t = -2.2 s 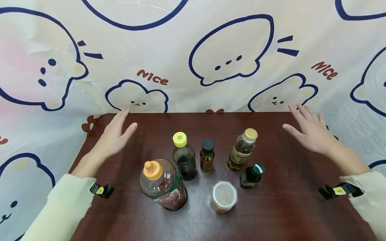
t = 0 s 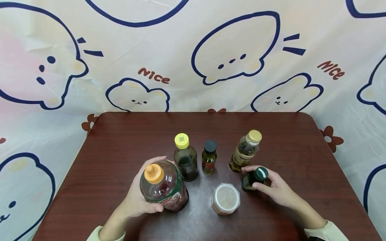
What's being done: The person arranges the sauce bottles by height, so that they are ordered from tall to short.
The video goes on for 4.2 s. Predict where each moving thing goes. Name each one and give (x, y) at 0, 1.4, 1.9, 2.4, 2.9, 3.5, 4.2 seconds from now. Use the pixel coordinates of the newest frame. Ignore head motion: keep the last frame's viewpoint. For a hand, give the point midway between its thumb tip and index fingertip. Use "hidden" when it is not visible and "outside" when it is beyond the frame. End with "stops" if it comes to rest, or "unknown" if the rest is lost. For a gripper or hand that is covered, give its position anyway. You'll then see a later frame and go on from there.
large red sauce bottle with orange nozzle cap: (165, 187) (143, 170) (138, 148) (138, 131) (136, 119) (137, 112) (136, 112)
left hand: (159, 179) (134, 154) (131, 130) (130, 113) (129, 101) (128, 94) (127, 94)

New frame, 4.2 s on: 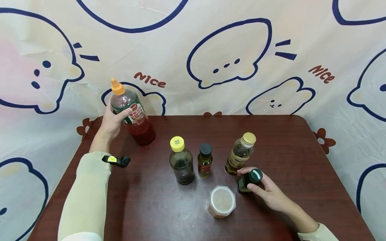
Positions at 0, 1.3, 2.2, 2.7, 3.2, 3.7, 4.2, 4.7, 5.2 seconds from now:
left hand: (123, 98) (102, 104) (102, 132) (128, 141) (151, 138) (168, 140) (181, 147) (186, 154) (187, 158)

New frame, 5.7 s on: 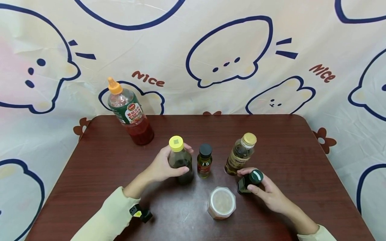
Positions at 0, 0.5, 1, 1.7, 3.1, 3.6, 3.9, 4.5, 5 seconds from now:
dark sauce bottle with yellow cap: (180, 162) (177, 150) (174, 130) (169, 119) stops
left hand: (186, 159) (182, 146) (178, 123) (172, 111) (170, 110) stops

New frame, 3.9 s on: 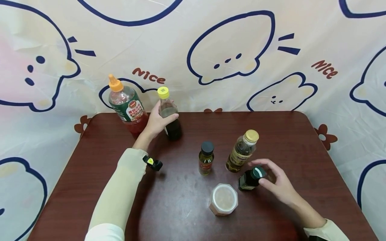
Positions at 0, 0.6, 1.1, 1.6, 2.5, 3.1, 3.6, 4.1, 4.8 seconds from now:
oil bottle with gold cap: (242, 153) (242, 153) (242, 153) (242, 153) (242, 150) (244, 125) (228, 109) (212, 107) (202, 117)
right hand: (251, 170) (260, 147) (245, 140) (234, 145) (234, 146) (234, 121) (217, 104) (200, 102) (191, 111)

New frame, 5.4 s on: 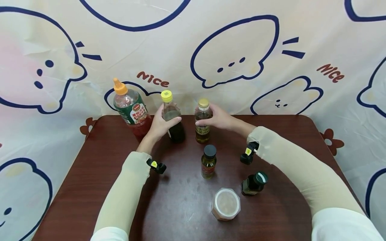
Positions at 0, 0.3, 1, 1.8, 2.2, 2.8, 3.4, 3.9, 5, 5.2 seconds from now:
small bottle with black cap and red label: (209, 162) (209, 162) (209, 162) (209, 162) (209, 162) (209, 162) (209, 162) (209, 162) (208, 155) (211, 148)
right hand: (192, 116) (193, 116) (199, 115) (214, 128) (208, 143) (202, 157) (203, 165) (203, 169) (202, 160) (203, 153)

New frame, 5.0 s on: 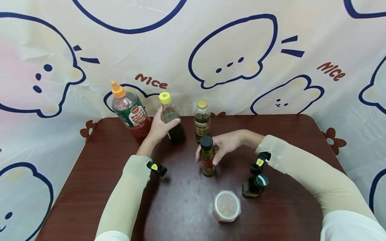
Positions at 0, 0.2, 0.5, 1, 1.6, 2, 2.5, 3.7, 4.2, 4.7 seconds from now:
small bottle with black cap and red label: (207, 157) (210, 150) (215, 143) (228, 128) (231, 124) stops
right hand: (201, 161) (202, 154) (208, 147) (219, 130) (222, 123) (223, 122) (222, 124) (236, 124) (262, 144) (267, 165)

